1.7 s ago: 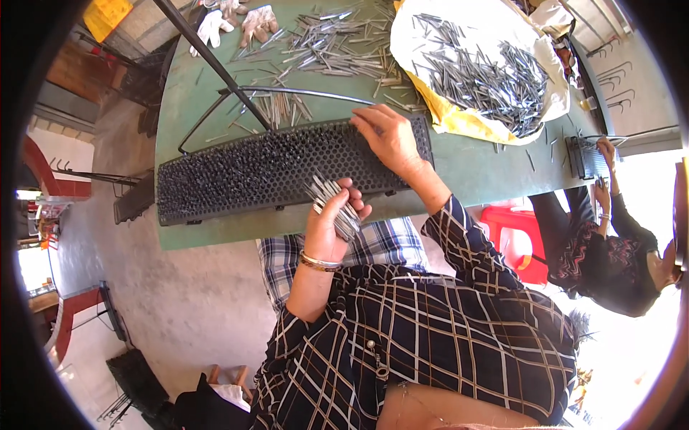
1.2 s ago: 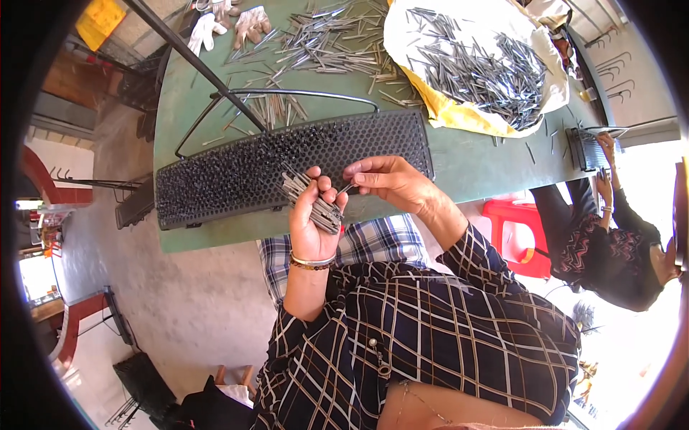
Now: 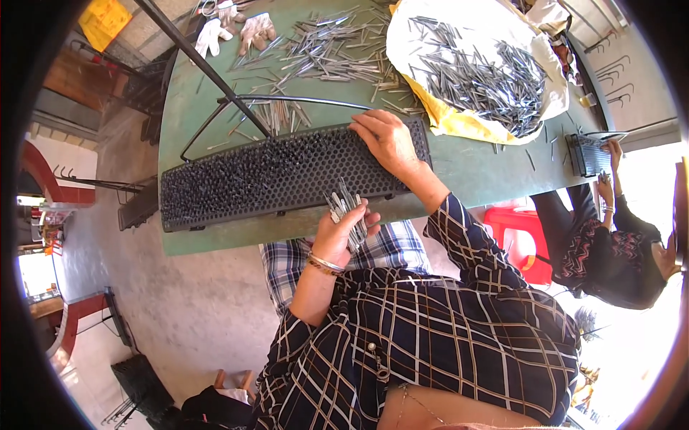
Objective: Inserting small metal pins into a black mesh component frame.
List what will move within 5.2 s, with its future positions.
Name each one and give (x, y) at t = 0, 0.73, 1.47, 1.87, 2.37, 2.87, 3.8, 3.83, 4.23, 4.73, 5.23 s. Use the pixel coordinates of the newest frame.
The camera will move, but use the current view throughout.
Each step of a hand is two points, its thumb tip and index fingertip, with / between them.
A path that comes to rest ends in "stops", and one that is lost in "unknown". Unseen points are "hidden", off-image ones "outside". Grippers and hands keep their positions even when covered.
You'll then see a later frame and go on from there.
few metal pins: hidden (354, 140) (354, 150) (353, 151) (352, 154) (352, 153) hidden hidden hidden hidden hidden
right hand: (357, 128)/(359, 121) (360, 116)/(362, 117) (354, 127)/(356, 119) (356, 125)/(358, 117) (354, 132)/(354, 123) (355, 132)/(356, 123) (363, 168)/(355, 161) (362, 166)/(355, 160) (355, 124)/(354, 106) (352, 129)/(348, 117) (351, 140)/(345, 129)

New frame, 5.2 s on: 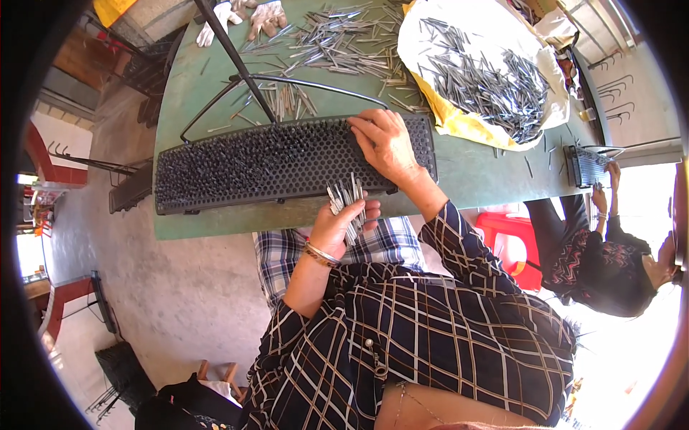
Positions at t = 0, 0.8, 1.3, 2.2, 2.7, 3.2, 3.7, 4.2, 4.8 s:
few metal pins: hidden hidden hidden hidden (343, 167) (343, 134) hidden hidden hidden
right hand: (359, 131)/(355, 120) (346, 149)/(346, 146) (327, 129)/(325, 118) (332, 136)/(334, 126) (341, 149)/(341, 150) (346, 125)/(351, 117) (338, 135)/(344, 127) (337, 138)/(341, 127) (345, 136)/(343, 125)

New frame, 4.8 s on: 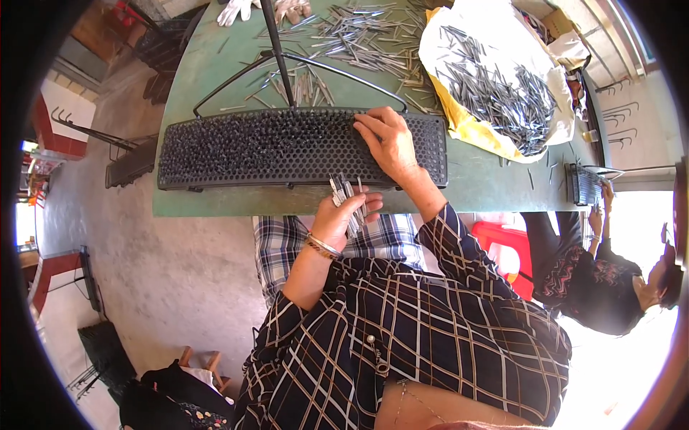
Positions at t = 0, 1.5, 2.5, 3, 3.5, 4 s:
bundle of metal pins: (348, 202) (345, 200) (338, 200) (339, 201) (337, 200) (334, 199)
right hand: (361, 128)/(360, 117) (360, 128)/(362, 123) (334, 119)/(338, 113) (334, 119)/(337, 115) (330, 134)/(331, 127) (337, 169)/(341, 159)

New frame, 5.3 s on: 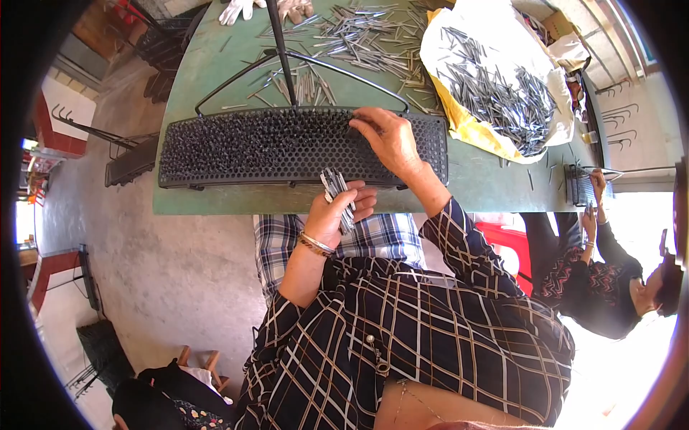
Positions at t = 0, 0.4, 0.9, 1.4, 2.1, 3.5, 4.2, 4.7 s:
bundle of metal pins: (339, 198) (341, 198) (343, 197) (337, 198) (325, 197) (329, 194) (328, 196) (334, 200)
few metal pins: hidden hidden hidden hidden (339, 161) (337, 130) hidden hidden
right hand: (356, 124)/(360, 113) (350, 132)/(352, 123) (346, 134)/(346, 127) (342, 144)/(344, 135) (342, 142)/(340, 141) (339, 122)/(339, 115) (333, 137)/(332, 127) (338, 136)/(335, 127)

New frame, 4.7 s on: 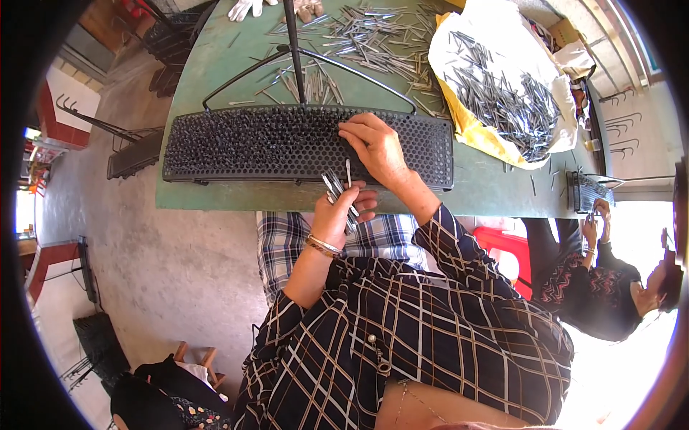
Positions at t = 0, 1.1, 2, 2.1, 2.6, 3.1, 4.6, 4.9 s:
bundle of metal pins: (341, 199) (337, 194) (330, 194) (329, 192) (344, 196) stops
left hand: (355, 188)/(363, 185) (350, 185)/(359, 184) (341, 185)/(350, 182) (341, 184)/(350, 181) (360, 189)/(369, 188) (367, 191)/(376, 191) (366, 192)/(375, 190) (361, 192)/(369, 188)
right hand: (347, 134)/(345, 125) (348, 136)/(348, 127) (338, 152)/(342, 143) (339, 162)/(343, 155) (366, 155)/(364, 154) (377, 122)/(377, 116) (371, 133)/(371, 126) (371, 131)/(372, 126)

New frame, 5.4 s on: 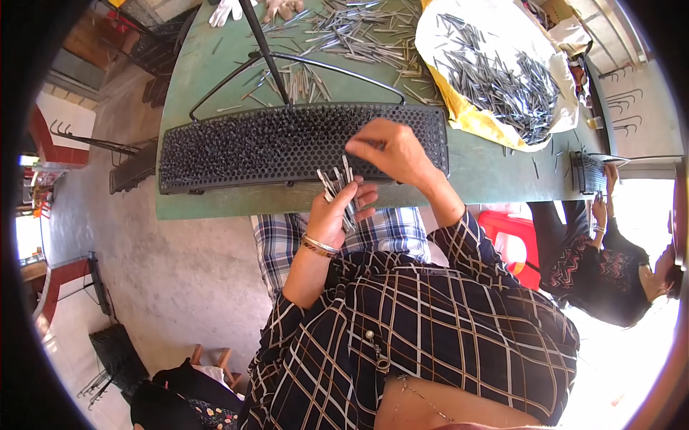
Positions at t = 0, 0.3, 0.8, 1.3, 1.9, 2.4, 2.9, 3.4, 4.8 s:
bundle of metal pins: (340, 193) (347, 193) (357, 195) (356, 198) (358, 198) (362, 197) (363, 192) (359, 191) (365, 191)
few metal pins: hidden (355, 168) (383, 132) hidden hidden hidden hidden hidden hidden
left hand: (354, 183)/(361, 180) (361, 183)/(369, 178) (373, 185)/(380, 182) (371, 187)/(379, 186) (372, 188)/(381, 185) (375, 189)/(384, 183) (380, 182)/(390, 178) (375, 183)/(382, 178) (378, 179)/(388, 174)
right hand: (355, 150)/(358, 142) (359, 170)/(360, 169) (388, 119)/(385, 116) (369, 113)/(369, 104) (373, 120)/(372, 110) (375, 122)/(374, 110) (370, 166)/(369, 165) (384, 107)/(381, 108) (392, 136)/(388, 139)

